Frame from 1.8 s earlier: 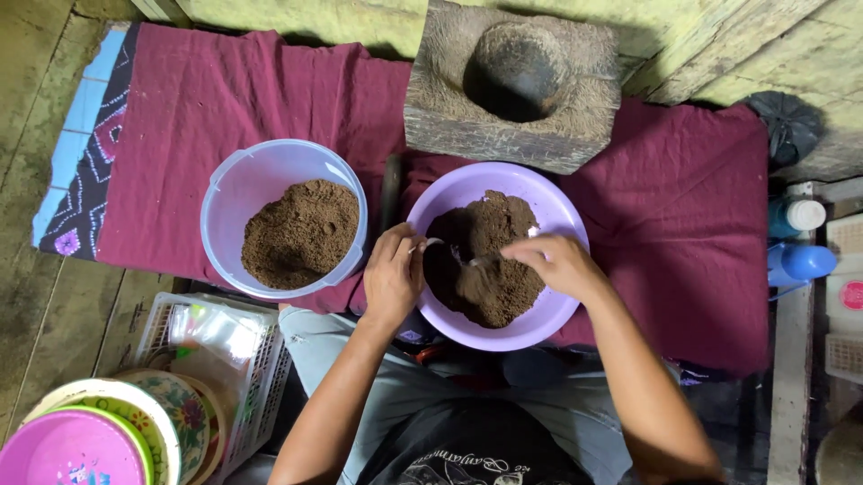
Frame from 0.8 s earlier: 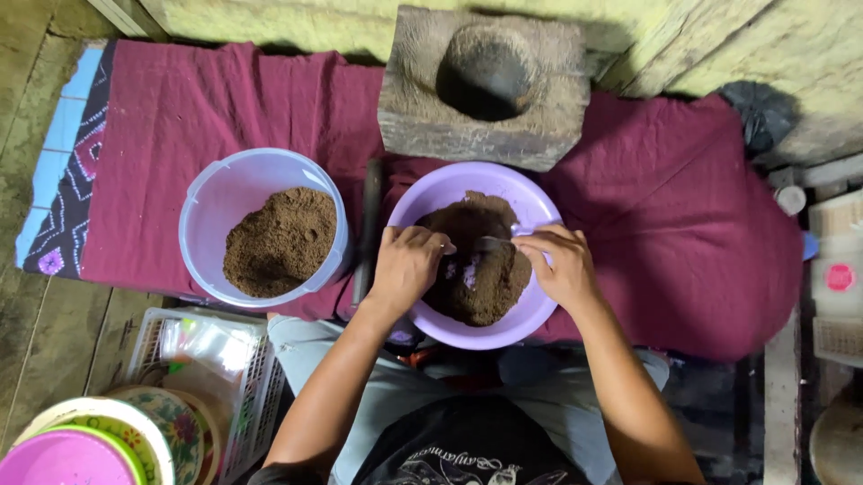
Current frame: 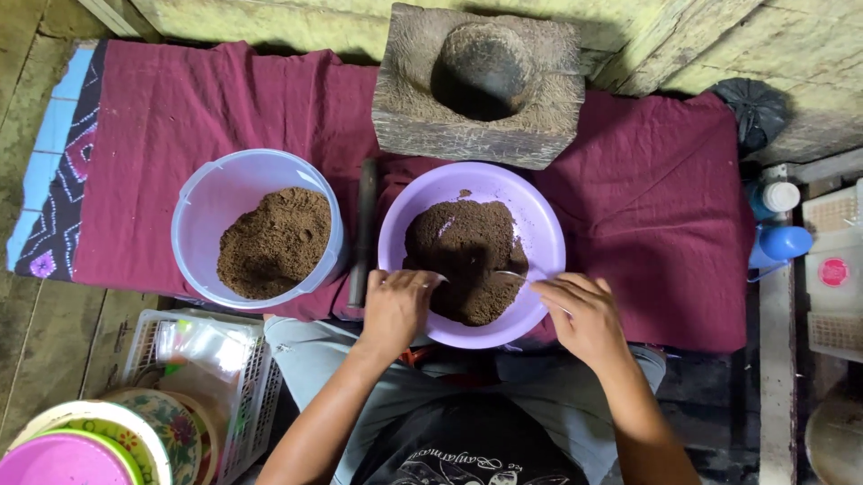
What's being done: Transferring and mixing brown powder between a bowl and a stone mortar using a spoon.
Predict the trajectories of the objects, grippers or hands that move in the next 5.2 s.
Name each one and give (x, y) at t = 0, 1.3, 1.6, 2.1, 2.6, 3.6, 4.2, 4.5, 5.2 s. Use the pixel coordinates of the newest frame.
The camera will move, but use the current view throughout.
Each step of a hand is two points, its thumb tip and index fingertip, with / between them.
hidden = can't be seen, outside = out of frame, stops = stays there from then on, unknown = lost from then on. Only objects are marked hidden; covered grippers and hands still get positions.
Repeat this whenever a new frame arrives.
metal spoon: (519, 276) (497, 213) (465, 238) (506, 247) (519, 229) (475, 206) (512, 257) (490, 301) (487, 271)
small pale plastic scoop: (437, 278) (423, 275) (412, 261) (437, 249) (425, 232) (408, 235) (435, 267) (433, 289) (440, 229)
left hand: (433, 280)/(436, 281) (419, 277)/(417, 276) (408, 264)/(405, 267) (429, 236)/(430, 240) (425, 235)/(421, 238) (406, 242)/(402, 240) (428, 270)/(427, 271) (425, 292)/(427, 292) (435, 216)/(425, 225)
right hand: (545, 298)/(531, 289) (501, 214)/(492, 209) (478, 233)/(467, 233) (529, 242)/(521, 237) (538, 240)/(532, 243) (502, 208)/(488, 202) (529, 269)/(518, 262) (517, 305)/(499, 301) (502, 267)/(492, 268)

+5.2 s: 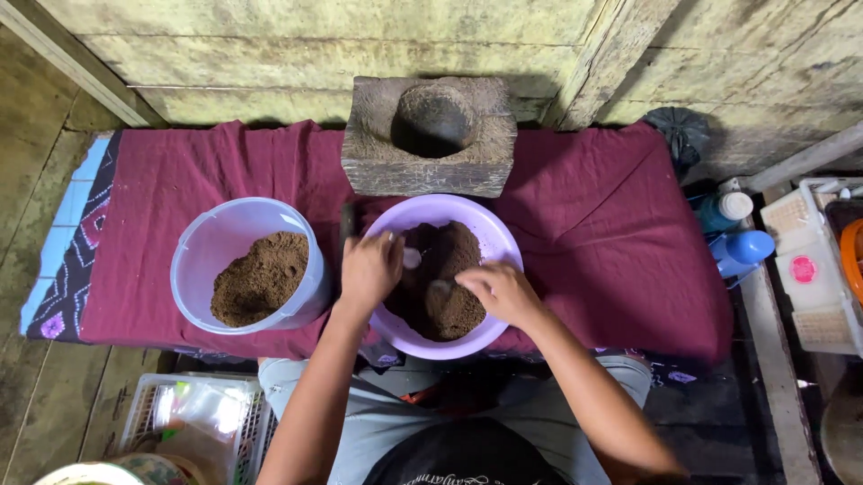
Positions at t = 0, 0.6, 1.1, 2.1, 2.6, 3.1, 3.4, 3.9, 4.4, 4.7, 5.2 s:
metal spoon: (452, 286) (437, 290) (443, 279) (478, 305) (450, 235) (456, 306) (469, 285) (453, 239) (472, 275) (486, 244) (489, 239)
small pale plastic scoop: (407, 253) (373, 270) (379, 295) (457, 277) (392, 255) (409, 316) (430, 283) (403, 244) (425, 309) (461, 261) (471, 292)
left hand: (402, 242)/(394, 250) (358, 273)/(362, 276) (370, 295)/(372, 298) (450, 281)/(454, 284) (387, 257)/(389, 258) (406, 316)/(407, 322) (429, 278)/(427, 282) (404, 246)/(402, 244) (424, 307)/(430, 311) (458, 253)/(461, 257) (470, 293)/(470, 296)
right hand: (465, 280)/(457, 283) (457, 287)/(448, 287) (459, 270)/(448, 273) (484, 319)/(477, 316) (457, 242)/(449, 238) (476, 311)/(462, 308) (476, 280)/(463, 281) (438, 260)/(432, 258) (489, 286)/(478, 281) (499, 250)/(492, 244) (499, 247)/(494, 242)

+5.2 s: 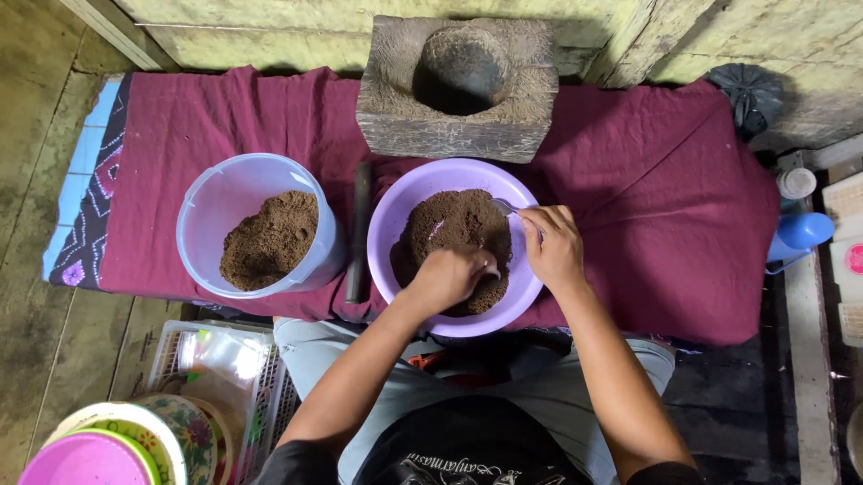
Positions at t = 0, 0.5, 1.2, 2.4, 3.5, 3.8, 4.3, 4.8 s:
metal spoon: (514, 210) (511, 210) (462, 275) (503, 251) (463, 268) (465, 271) (484, 254) (503, 236)
small pale plastic scoop: (489, 267) (417, 281) (404, 248) (460, 250) (421, 273) (420, 274) (417, 238) (446, 272)
left hand: (488, 268)/(489, 271) (411, 265)/(403, 272) (401, 253)/(400, 253) (456, 251)/(454, 257) (418, 272)/(423, 272) (413, 270)/(419, 274) (406, 242)/(410, 242) (445, 272)/(448, 275)
right hand: (524, 219)/(519, 213) (520, 220)/(516, 215) (479, 289)/(469, 282) (524, 258)/(513, 257) (481, 286)/(470, 279) (484, 272)/(468, 269) (462, 256)/(445, 251) (524, 253)/(515, 248)

